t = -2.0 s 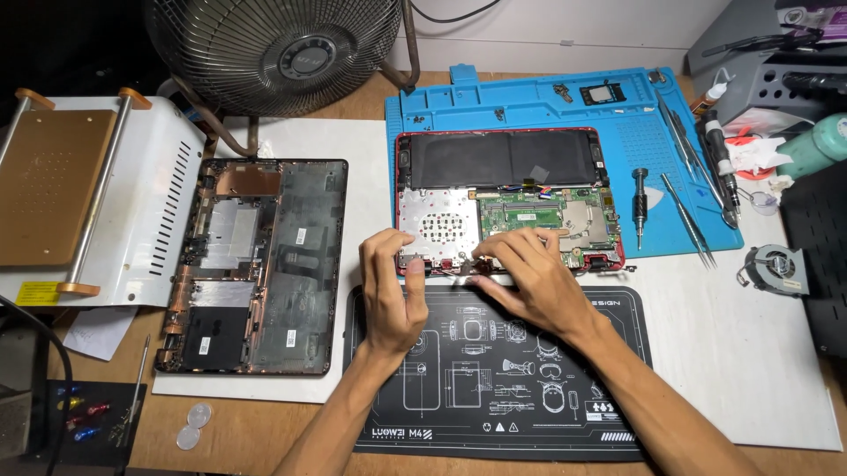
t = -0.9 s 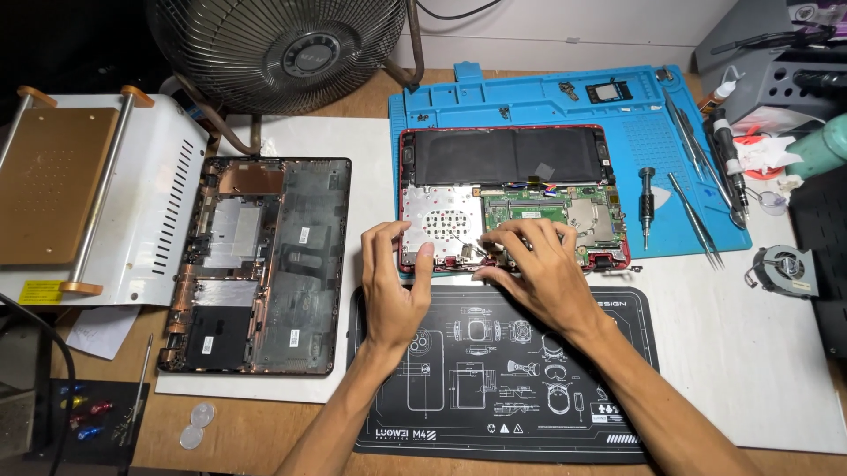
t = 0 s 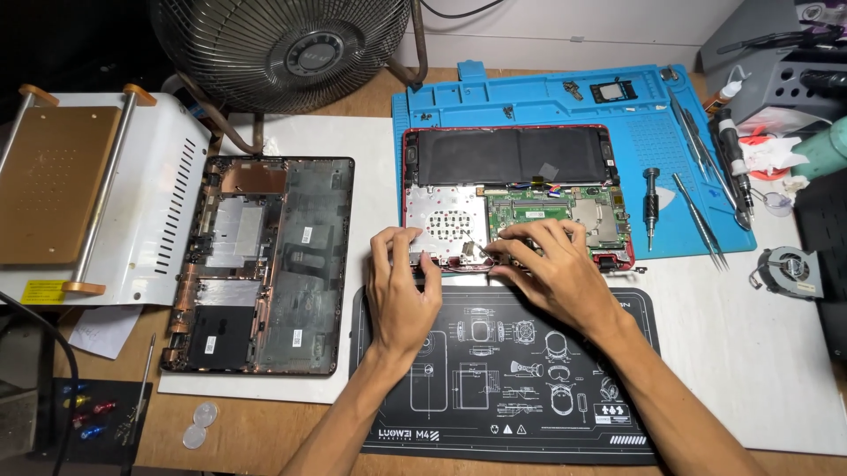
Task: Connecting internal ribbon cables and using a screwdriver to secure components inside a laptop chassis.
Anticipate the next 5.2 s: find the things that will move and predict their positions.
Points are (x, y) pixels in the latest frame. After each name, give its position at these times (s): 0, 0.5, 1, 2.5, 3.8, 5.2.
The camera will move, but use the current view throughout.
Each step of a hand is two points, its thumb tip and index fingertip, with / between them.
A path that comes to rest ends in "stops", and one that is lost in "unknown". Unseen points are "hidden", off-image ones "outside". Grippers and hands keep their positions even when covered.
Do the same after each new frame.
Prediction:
black and silver precision screwdriver: (651, 205) (651, 205) (651, 205) (660, 195) (680, 178) (600, 99)
thin black laptop cable: (484, 270) (507, 269) (558, 277) stops
left hand: (421, 258)/(421, 234) (424, 260)/(416, 233) (424, 258)/(418, 233) (549, 266)/(582, 239) (557, 281)/(572, 243) (537, 146)/(539, 148)
right hand: (492, 268)/(493, 252) (515, 281)/(515, 255) (606, 283)/(642, 250) (640, 192)/(666, 172) (668, 177)/(677, 172) (582, 106)/(586, 88)

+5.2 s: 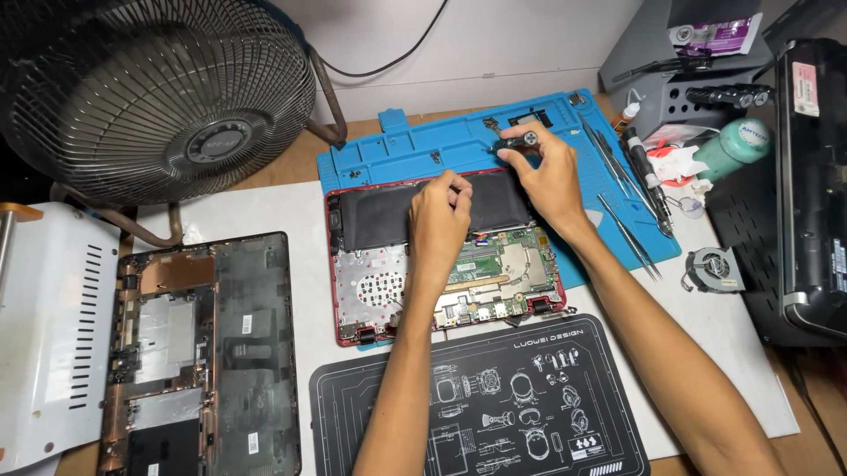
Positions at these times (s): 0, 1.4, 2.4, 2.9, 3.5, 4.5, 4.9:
black and silver precision screwdriver: (516, 143) (576, 201) (596, 199) (601, 253) (581, 262) stops
left hand: (467, 193)/(469, 194) (517, 210)/(524, 210) (539, 198)/(523, 178) (548, 285)/(543, 208) stops
right hand: (501, 149)/(501, 133) (571, 209)/(575, 189) (596, 209)/(599, 183) (590, 266)/(634, 239) (569, 274)/(603, 254) (581, 265)/(607, 244) (578, 268)/(605, 247)

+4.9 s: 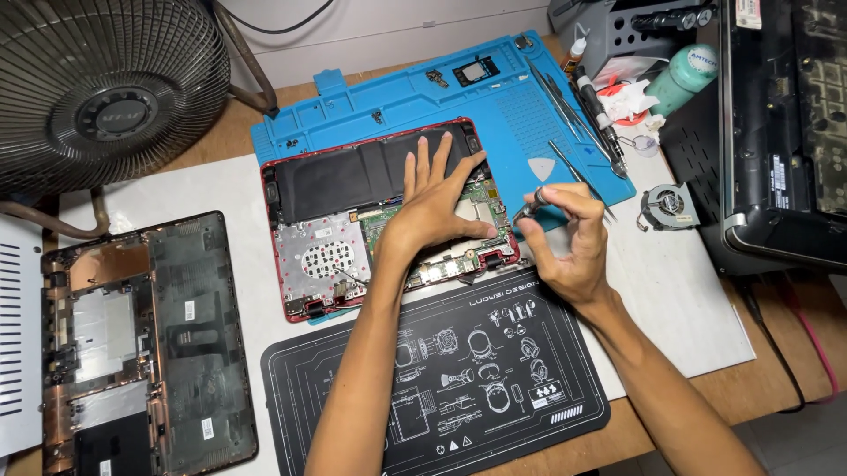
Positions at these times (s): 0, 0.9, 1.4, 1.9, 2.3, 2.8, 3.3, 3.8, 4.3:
black and silver precision screwdriver: (528, 209) (551, 179) (535, 194) stops
metal tweezers: (580, 177) (580, 177) (580, 177) (580, 177) (580, 177) (580, 177) (585, 183) (579, 184) (563, 185)
thin black laptop cable: (463, 279) (463, 279) (463, 279) (470, 280) (467, 280) (483, 258) (476, 261) (477, 258) (476, 253)
left hand: (498, 243)/(487, 155) (497, 243)/(486, 156) (497, 242)/(486, 156) (499, 241)/(486, 156) (499, 240)/(484, 157) (497, 221)/(479, 200) (479, 262)/(451, 249) (475, 261)/(464, 251) (478, 258)/(468, 251)
right hand: (520, 217)/(544, 191) (545, 192)/(564, 159) (530, 198)/(530, 187) (481, 276)/(490, 273) (467, 284)/(478, 285) (486, 257)/(495, 256) (577, 189)/(584, 172) (589, 192)/(581, 175) (565, 188)/(557, 166)

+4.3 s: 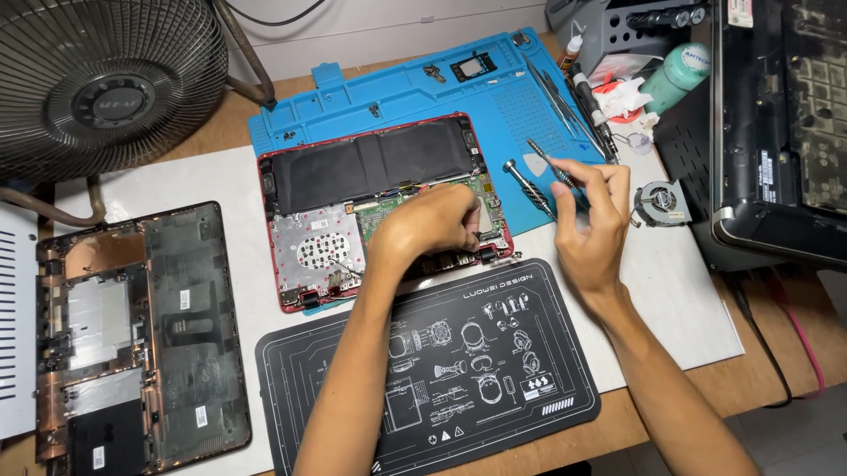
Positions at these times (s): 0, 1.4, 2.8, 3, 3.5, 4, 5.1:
metal tweezers: (559, 172) (521, 220) (519, 235) (510, 246) (517, 240) (551, 215) (520, 222)
left hand: (475, 251)/(465, 245) (471, 250)/(466, 238) (479, 245)/(480, 241) (476, 245)/(477, 244) (481, 243)/(479, 239) (479, 242)/(477, 239) (481, 201)/(485, 193)
right hand: (561, 181)/(554, 160) (500, 239)/(507, 223) (496, 245)/(502, 242) (492, 253)/(494, 250) (496, 248)/(498, 245) (541, 206)/(529, 199) (501, 227)/(501, 230)

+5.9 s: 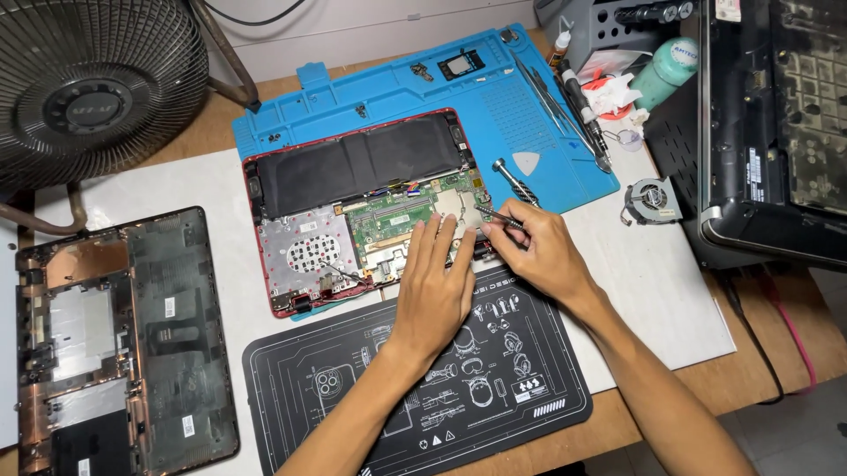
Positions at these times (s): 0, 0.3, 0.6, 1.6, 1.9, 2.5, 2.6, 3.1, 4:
metal tweezers: (506, 221) (509, 217) (508, 213) (515, 221) (516, 221) (522, 226) (505, 237) (510, 242) (519, 238)
right hand: (489, 229)/(496, 234) (483, 226)/(495, 227) (484, 225)/(496, 222) (496, 221)/(488, 224) (485, 226)/(482, 223) (492, 241)/(491, 232) (499, 254)/(498, 239) (511, 257)/(507, 246) (502, 248)/(503, 248)

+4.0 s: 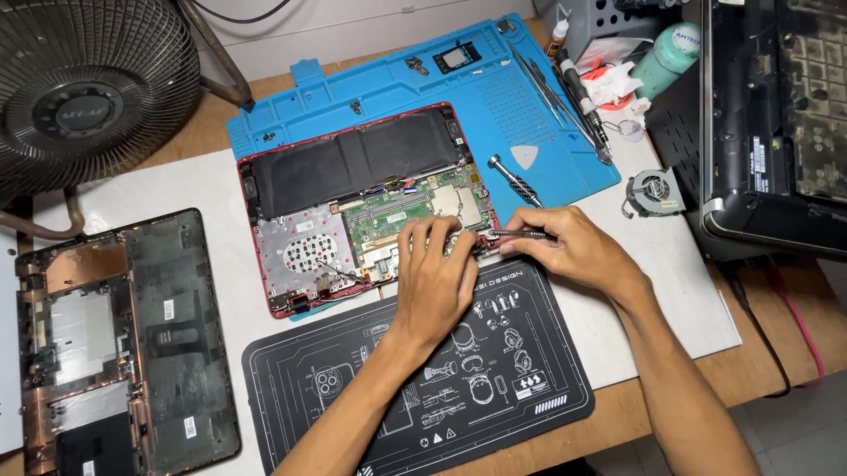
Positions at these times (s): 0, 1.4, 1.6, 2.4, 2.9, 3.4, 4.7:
black and silver precision screwdriver: (519, 186) (519, 186) (519, 186) (519, 186) (519, 186) (519, 186) (552, 183)
metal tweezers: (519, 234) (508, 214) (503, 226) (506, 232) (518, 223) (546, 162) hidden
left hand: (465, 253)/(474, 244) (476, 259)/(480, 239) (472, 257)/(479, 239) (471, 252)/(476, 244) (473, 250)/(473, 231) (488, 250)/(465, 235) (355, 137)/(349, 133)
right hand: (501, 245)/(503, 245) (489, 222)/(503, 235) (494, 228)/(503, 242) (491, 217)/(496, 211) (498, 206)/(502, 204) (559, 181)/(542, 173) (539, 182)/(554, 171)

